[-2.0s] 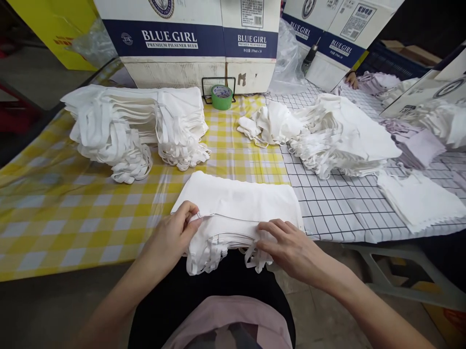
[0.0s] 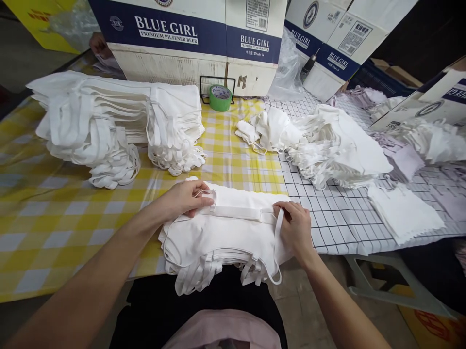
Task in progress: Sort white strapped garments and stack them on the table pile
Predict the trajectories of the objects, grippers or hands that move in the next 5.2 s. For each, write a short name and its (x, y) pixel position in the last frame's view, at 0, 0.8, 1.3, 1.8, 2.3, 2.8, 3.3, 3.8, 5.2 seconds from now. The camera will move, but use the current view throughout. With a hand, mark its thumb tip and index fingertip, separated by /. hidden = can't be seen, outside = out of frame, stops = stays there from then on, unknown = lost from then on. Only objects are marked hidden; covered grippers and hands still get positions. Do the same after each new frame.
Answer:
white strapped garment: (242, 207) (230, 205) (224, 205) (225, 204) (228, 204) (226, 203) (233, 203) (242, 205) (231, 224)
left hand: (214, 200)/(209, 196) (210, 205)/(191, 203) (206, 205)/(189, 205) (207, 204)/(191, 206) (207, 203)/(194, 205) (208, 200)/(192, 203) (212, 196)/(193, 202) (213, 195)/(196, 205) (167, 272)/(162, 242)
right hand: (280, 208)/(274, 209) (230, 212)/(225, 205) (214, 212)/(213, 206) (216, 210)/(214, 206) (215, 210)/(216, 208) (241, 205)/(238, 196) (265, 207)/(268, 206) (278, 204)/(281, 214) (316, 270)/(299, 264)

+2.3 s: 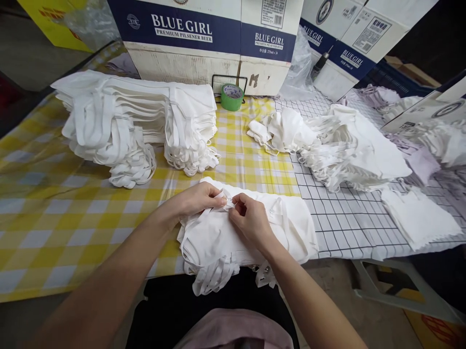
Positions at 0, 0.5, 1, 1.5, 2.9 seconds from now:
white strapped garment: (246, 206) (245, 205) (251, 205) (261, 206) (254, 226)
left hand: (226, 204)/(213, 206) (227, 201)/(211, 203) (230, 197)/(212, 202) (232, 196)/(215, 205) (195, 273)/(186, 243)
right hand: (234, 211)/(234, 208) (259, 206)/(256, 197) (282, 209)/(284, 207) (297, 206)/(299, 216) (342, 276)/(323, 269)

